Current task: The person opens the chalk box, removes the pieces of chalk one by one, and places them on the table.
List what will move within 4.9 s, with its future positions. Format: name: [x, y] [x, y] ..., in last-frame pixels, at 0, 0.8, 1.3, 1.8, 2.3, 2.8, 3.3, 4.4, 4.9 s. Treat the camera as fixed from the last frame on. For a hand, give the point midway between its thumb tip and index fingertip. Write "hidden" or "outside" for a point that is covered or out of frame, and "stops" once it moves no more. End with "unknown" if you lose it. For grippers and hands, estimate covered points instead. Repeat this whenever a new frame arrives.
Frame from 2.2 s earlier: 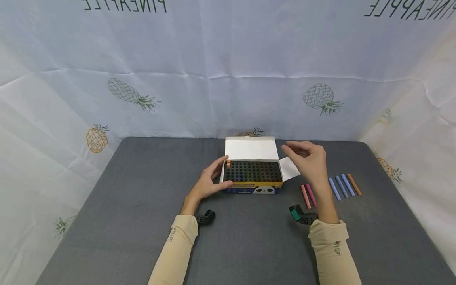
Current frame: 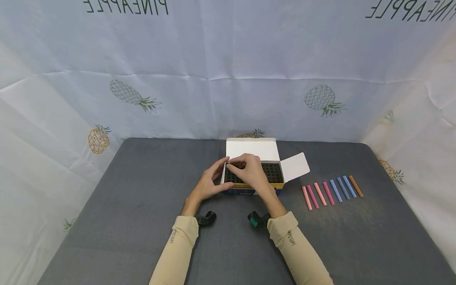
orange chalk stick: hidden [230, 166] [230, 162] [229, 158] [233, 159] [238, 167] [247, 168] [268, 163] [285, 158]
right hand: [227, 165] [228, 168] [226, 161] [227, 160] [230, 162] [235, 166] [246, 166] [270, 161] [288, 156]

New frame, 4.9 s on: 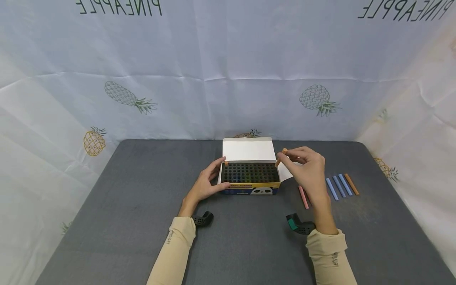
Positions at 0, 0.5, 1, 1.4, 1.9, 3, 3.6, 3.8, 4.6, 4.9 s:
orange chalk stick: [281, 158] [296, 155] [310, 153] [319, 154] [324, 156] [357, 166] [374, 185] [370, 188] [356, 177] [353, 176]
right hand: [283, 155] [299, 152] [314, 150] [324, 150] [330, 151] [365, 162] [381, 182] [380, 185] [366, 181] [363, 180]

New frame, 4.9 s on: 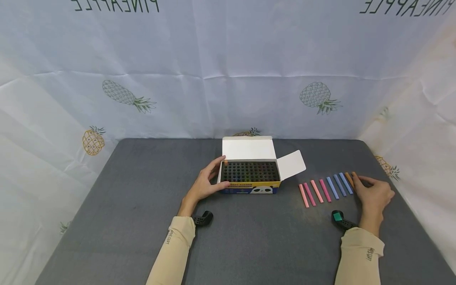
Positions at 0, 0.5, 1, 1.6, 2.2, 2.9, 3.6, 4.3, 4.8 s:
orange chalk stick: [354, 176] [354, 177] [359, 184] stops
right hand: [364, 179] [364, 178] [361, 165] [349, 154] [324, 146] [295, 148] [276, 151] [251, 155] [234, 161]

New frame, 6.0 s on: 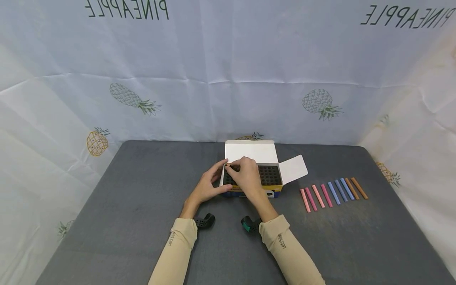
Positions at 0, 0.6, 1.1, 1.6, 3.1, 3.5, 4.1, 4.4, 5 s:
orange chalk stick: [228, 165] [230, 162] [228, 159] [230, 160] [247, 162] [257, 160] [274, 157] [281, 156] [298, 155]
right hand: [227, 168] [226, 161] [226, 160] [228, 157] [245, 160] [256, 157] [275, 154] [284, 152] [302, 150]

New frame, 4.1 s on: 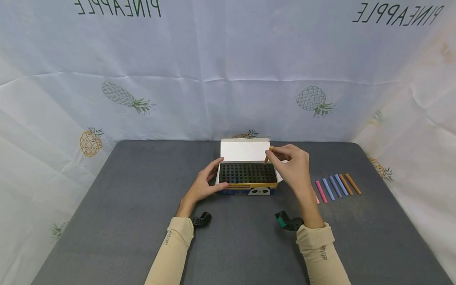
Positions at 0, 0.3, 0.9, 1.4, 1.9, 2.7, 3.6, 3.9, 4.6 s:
orange chalk stick: [269, 154] [276, 153] [293, 152] [310, 152] [321, 155] [343, 161] [369, 178] [366, 184] [358, 176]
right hand: [270, 151] [278, 150] [296, 147] [315, 148] [327, 151] [349, 157] [375, 175] [372, 182] [364, 179]

